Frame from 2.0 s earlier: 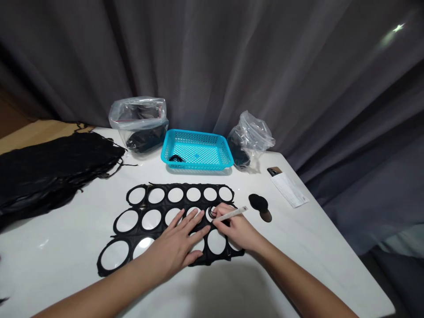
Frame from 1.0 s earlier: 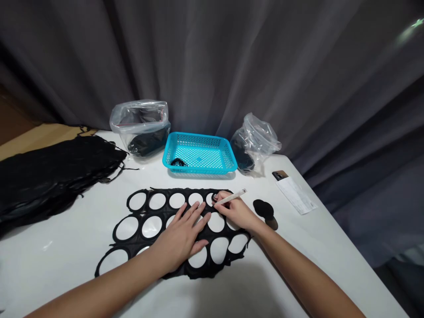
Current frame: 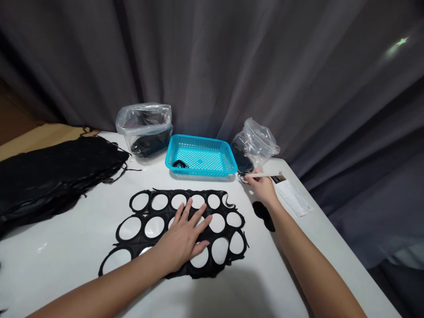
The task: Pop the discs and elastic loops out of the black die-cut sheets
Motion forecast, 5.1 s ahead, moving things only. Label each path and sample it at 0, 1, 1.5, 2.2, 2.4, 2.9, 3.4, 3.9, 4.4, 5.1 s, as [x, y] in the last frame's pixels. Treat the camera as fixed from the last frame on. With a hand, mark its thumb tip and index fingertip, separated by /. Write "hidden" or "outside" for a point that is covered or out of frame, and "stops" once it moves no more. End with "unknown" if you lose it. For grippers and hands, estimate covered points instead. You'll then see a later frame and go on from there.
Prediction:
white pen-shaped tool: [262, 175] [265, 173] [266, 172] [235, 189] [241, 199] [247, 194] [247, 194] [247, 194] [239, 172] [254, 175]
black die-cut sheet with holes: [178, 232] [177, 233] [177, 232] [177, 233] [176, 236] [182, 224] [182, 223] [182, 223] [185, 226] [174, 231]
bunch of black elastic loops: [242, 178] [211, 202] [249, 178] [214, 189] [217, 195] [223, 193] [223, 193] [223, 192] [214, 183] [226, 180]
left hand: [206, 241]/[212, 218] [206, 229]/[212, 212] [206, 230]/[210, 212] [194, 228]/[197, 212] [206, 224]/[211, 207] [204, 220]/[210, 203] [203, 221]/[211, 206] [201, 223]/[210, 208] [201, 180]/[203, 179] [198, 250]/[215, 229]
right hand: [246, 175]/[251, 180] [216, 209]/[211, 210] [250, 173]/[255, 177] [215, 191]/[222, 195] [222, 198]/[228, 203] [228, 191]/[232, 198] [228, 191]/[230, 199] [227, 191]/[231, 199] [220, 181]/[226, 184] [237, 175]/[241, 180]

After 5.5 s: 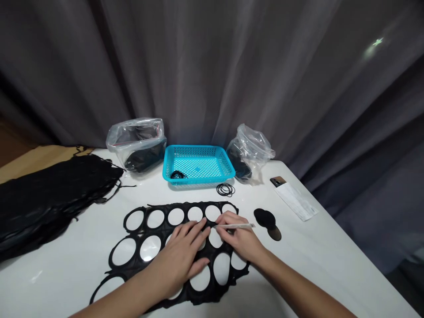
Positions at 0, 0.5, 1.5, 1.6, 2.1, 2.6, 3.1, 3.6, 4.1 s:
white pen-shaped tool: [235, 226] [229, 213] [229, 209] [227, 211] [224, 222] [261, 176] [247, 182] [233, 193] [207, 210]
black elastic loop: hidden hidden hidden hidden [210, 221] [247, 184] [232, 186] [230, 188] [227, 189]
left hand: [205, 257]/[212, 230] [207, 247]/[212, 225] [205, 249]/[211, 225] [205, 249]/[211, 224] [204, 248]/[211, 223] [204, 250]/[210, 224] [205, 250]/[210, 224] [189, 259]/[192, 230] [191, 256]/[194, 229]
right hand: [219, 227]/[222, 234] [215, 217]/[218, 222] [215, 215]/[215, 218] [214, 216]/[216, 221] [213, 223]/[211, 227] [252, 177]/[253, 180] [230, 184]/[236, 189] [218, 200]/[221, 202] [195, 221]/[194, 221]

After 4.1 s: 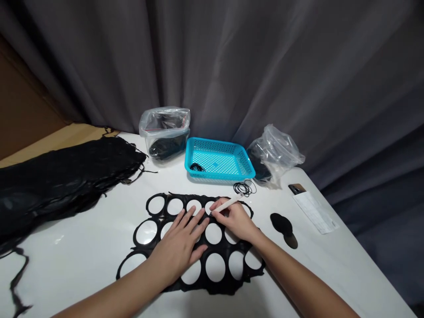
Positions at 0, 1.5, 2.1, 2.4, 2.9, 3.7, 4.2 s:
white pen-shaped tool: [227, 204] [235, 236] [230, 276] [275, 201] [245, 276] [254, 281] [223, 256]
black elastic loop: hidden [214, 233] [213, 233] [257, 189] hidden hidden hidden
left hand: [206, 244]/[212, 220] [201, 275]/[214, 250] [198, 275]/[215, 251] [201, 276]/[216, 252] outside/[213, 292] outside/[214, 296] outside/[193, 299]
right hand: [214, 212]/[212, 212] [219, 242]/[218, 246] [218, 252]/[213, 250] [264, 195]/[258, 195] [224, 284]/[220, 288] [245, 254]/[238, 255] [206, 266]/[203, 271]

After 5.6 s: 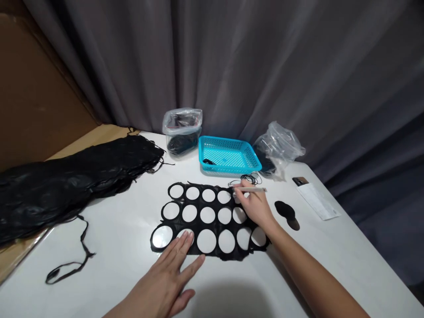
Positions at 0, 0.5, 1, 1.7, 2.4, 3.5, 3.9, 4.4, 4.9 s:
white pen-shaped tool: [249, 190] [224, 213] [219, 249] [267, 172] [221, 191] [259, 169] [209, 179] [201, 191] [201, 192]
black elastic loop: hidden [207, 233] [205, 233] [249, 174] hidden hidden hidden hidden hidden
small bunch of black elastic loops: hidden hidden hidden hidden [205, 194] [236, 171] [193, 190] [188, 194] [188, 195]
left hand: [187, 280]/[206, 258] [193, 248]/[205, 227] [192, 248]/[206, 227] [184, 268]/[199, 236] [196, 222]/[206, 206] [194, 221]/[202, 204] [182, 226]/[188, 204] stops
right hand: [235, 189]/[235, 194] [209, 220]/[209, 223] [208, 232]/[204, 232] [250, 172]/[254, 178] [210, 197]/[210, 200] [240, 169]/[246, 174] [194, 186]/[202, 188] [189, 198]/[193, 200] [189, 198]/[192, 201]

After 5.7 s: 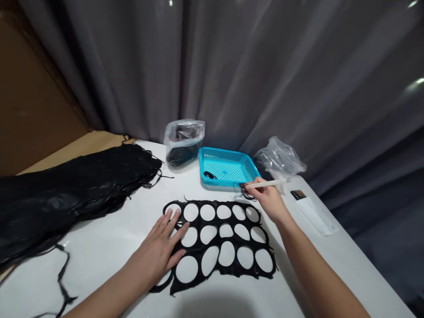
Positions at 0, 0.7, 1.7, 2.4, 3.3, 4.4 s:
white pen-shaped tool: [268, 184] [284, 191] [188, 209] [205, 172] [185, 236] [217, 196]
black elastic loop: hidden hidden [170, 223] [197, 169] [166, 250] [189, 213]
left hand: [185, 247]/[190, 225] [179, 249]/[182, 221] [170, 248]/[170, 227] [168, 245]/[168, 228] [173, 297]/[175, 265] [178, 288]/[183, 261]
right hand: [245, 185]/[252, 191] [268, 188]/[271, 194] [174, 218]/[176, 221] [201, 171]/[200, 175] [172, 247]/[172, 252] [197, 202]/[203, 207]

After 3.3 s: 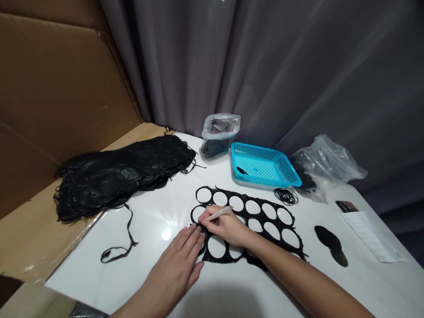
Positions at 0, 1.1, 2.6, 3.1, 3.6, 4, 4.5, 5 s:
white pen-shaped tool: [216, 215] [250, 185] [236, 224] [236, 234] [257, 195] [312, 195] [324, 203] [309, 195]
black elastic loop: [199, 223] [220, 196] [218, 217] [217, 218] [242, 183] [283, 189] hidden hidden
left hand: [204, 260]/[206, 237] [208, 254]/[214, 235] [211, 250]/[217, 229] [209, 250]/[217, 229] [210, 252]/[215, 231] [215, 207]/[220, 203] [212, 191]/[217, 190] [210, 202]/[206, 209]
right hand: [205, 222]/[205, 226] [229, 188]/[233, 193] [221, 224]/[220, 229] [220, 229]/[218, 232] [250, 186]/[246, 185] [286, 189]/[290, 197] [307, 198]/[309, 204] [284, 189]/[286, 197]

